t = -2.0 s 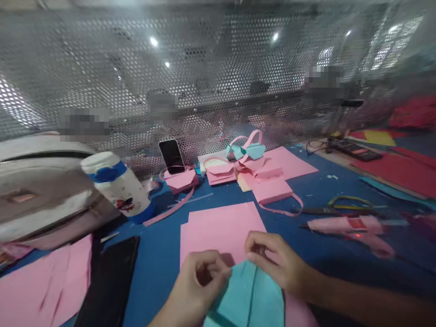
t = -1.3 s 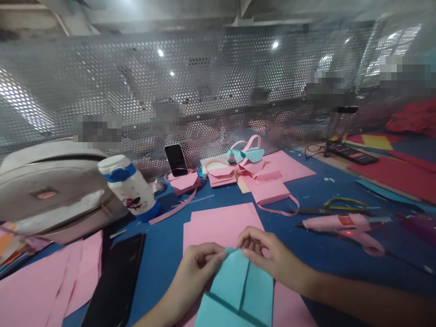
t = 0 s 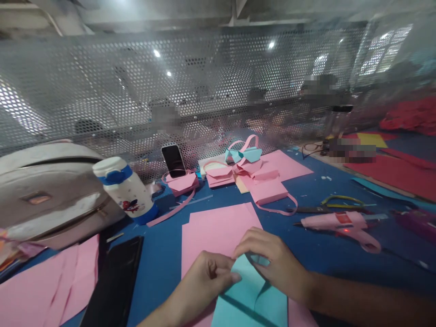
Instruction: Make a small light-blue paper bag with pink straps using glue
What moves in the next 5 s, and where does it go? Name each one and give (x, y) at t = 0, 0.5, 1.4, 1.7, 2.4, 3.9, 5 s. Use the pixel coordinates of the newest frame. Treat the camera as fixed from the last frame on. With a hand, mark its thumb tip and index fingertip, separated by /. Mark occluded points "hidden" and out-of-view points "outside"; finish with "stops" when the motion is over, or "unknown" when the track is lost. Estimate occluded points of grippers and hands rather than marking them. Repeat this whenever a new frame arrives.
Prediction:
left hand: (249, 277)/(227, 291) (245, 272)/(238, 291) (241, 269)/(234, 288) (245, 272)/(228, 287) (242, 268)/(245, 276) (238, 264)/(230, 291) (238, 263)/(247, 276)
right hand: (239, 260)/(233, 265) (243, 257)/(235, 266) (240, 262)/(239, 266) (247, 256)/(235, 266) (244, 251)/(244, 257) (238, 264)/(236, 265) (239, 252)/(237, 251)

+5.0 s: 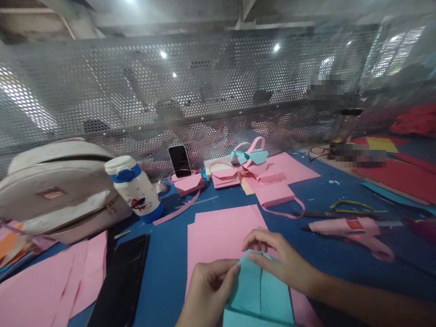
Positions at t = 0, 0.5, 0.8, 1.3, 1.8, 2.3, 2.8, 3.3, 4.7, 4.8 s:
light-blue folded paper bag: (259, 298) (258, 300) (260, 304) (259, 304) (265, 309) (246, 290) (246, 294) (245, 295) (249, 296) (249, 296)
left hand: (247, 264)/(255, 278) (247, 262)/(251, 277) (251, 267)/(249, 288) (250, 264)/(248, 285) (253, 274)/(235, 294) (234, 258)/(227, 236) (235, 264)/(243, 261) (239, 269)/(239, 273) (241, 268)/(247, 268) (240, 267)/(245, 267)
right hand: (247, 254)/(245, 252) (245, 261)/(248, 261) (246, 265)/(247, 267) (247, 255)/(250, 260) (247, 256)/(253, 262) (250, 247)/(249, 241) (247, 257)/(247, 246) (247, 259)/(244, 250) (246, 263)/(242, 258) (246, 265)/(241, 258)

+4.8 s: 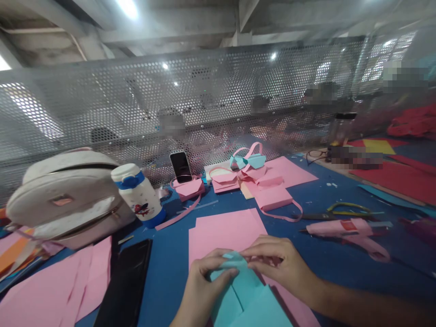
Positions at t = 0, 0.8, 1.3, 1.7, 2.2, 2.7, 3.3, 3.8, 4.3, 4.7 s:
light-blue folded paper bag: (247, 296) (248, 295) (250, 298) (250, 300) (247, 302) (246, 305) (246, 310) (249, 312) (249, 301) (250, 305)
left hand: (238, 269)/(244, 269) (237, 269)/(243, 264) (237, 269)/(244, 269) (239, 271)/(240, 279) (238, 272)/(226, 276) (239, 274)/(228, 278) (245, 278)/(233, 282) (242, 274)/(244, 270) (231, 261)/(231, 268) (241, 269)/(245, 270)
right hand: (244, 266)/(239, 260) (245, 268)/(237, 259) (245, 271)/(234, 258) (245, 269)/(234, 265) (244, 270)/(238, 271) (243, 278)/(241, 274) (246, 273)/(246, 282) (246, 272)/(248, 282) (243, 272)/(249, 274) (243, 275)/(248, 278)

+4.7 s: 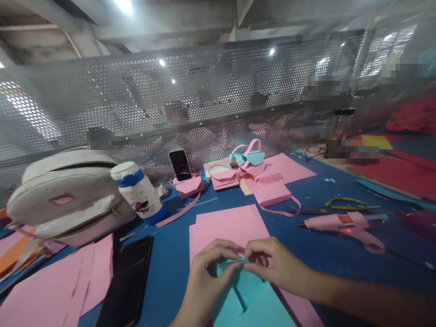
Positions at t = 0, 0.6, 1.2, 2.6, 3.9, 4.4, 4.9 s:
light-blue folded paper bag: (249, 296) (251, 297) (249, 293) (244, 294) (255, 307) (239, 293) (239, 291)
left hand: (240, 262)/(245, 263) (242, 261)/(244, 266) (237, 259)/(233, 260) (233, 252)/(232, 261) (244, 259)/(230, 281) (228, 255)/(227, 248) (228, 253)/(225, 245)
right hand: (243, 268)/(247, 271) (243, 266)/(247, 268) (240, 263)/(248, 267) (247, 258)/(257, 265) (244, 259)/(260, 266) unknown

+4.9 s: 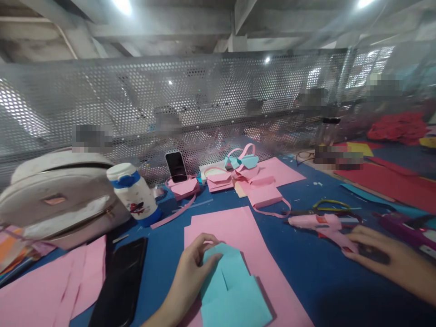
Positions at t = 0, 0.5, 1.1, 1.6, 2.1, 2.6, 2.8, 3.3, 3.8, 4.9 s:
light-blue folded paper bag: (232, 288) (231, 288) (228, 273) (229, 268) (229, 274) (230, 274) (228, 276) (226, 274) stops
pink hot glue gun: (324, 224) (305, 214) (263, 207) (260, 212) (261, 215) (262, 217) (260, 218) (258, 221) stops
left hand: (222, 253)/(219, 245) (222, 253)/(218, 252) (221, 251)/(216, 252) (223, 249)/(218, 250) (221, 249)/(218, 250) (222, 252)/(221, 252) (222, 255)/(224, 258) stops
right hand: (345, 252)/(340, 241) (306, 232)/(300, 228) (264, 222)/(266, 229) (267, 224)/(264, 239) (267, 226)/(268, 239) (268, 227)/(265, 241) (268, 229)/(266, 242) (266, 232)/(276, 247) stops

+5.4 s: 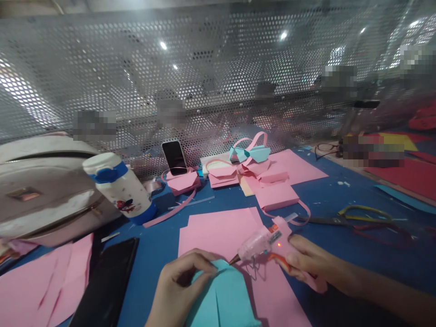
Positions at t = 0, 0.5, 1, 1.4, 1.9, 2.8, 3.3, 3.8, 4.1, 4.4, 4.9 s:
light-blue folded paper bag: (221, 300) (221, 297) (220, 296) (218, 294) (218, 292) (214, 288) (217, 295) (217, 303) stops
left hand: (214, 269)/(216, 277) (212, 268)/(213, 276) (210, 268)/(211, 275) (210, 266)/(210, 274) (209, 264)/(209, 272) (206, 260)/(204, 267) (211, 265)/(212, 271) (214, 262)/(211, 257) (215, 264)/(214, 262) (214, 263)/(210, 266) (216, 265)/(212, 270)
right hand: (283, 253)/(291, 267) (283, 250)/(292, 264) (285, 250)/(293, 263) (288, 250)/(294, 264) (290, 251)/(298, 264) (289, 250)/(290, 259) (290, 248)/(291, 255) (290, 253)/(288, 256) stops

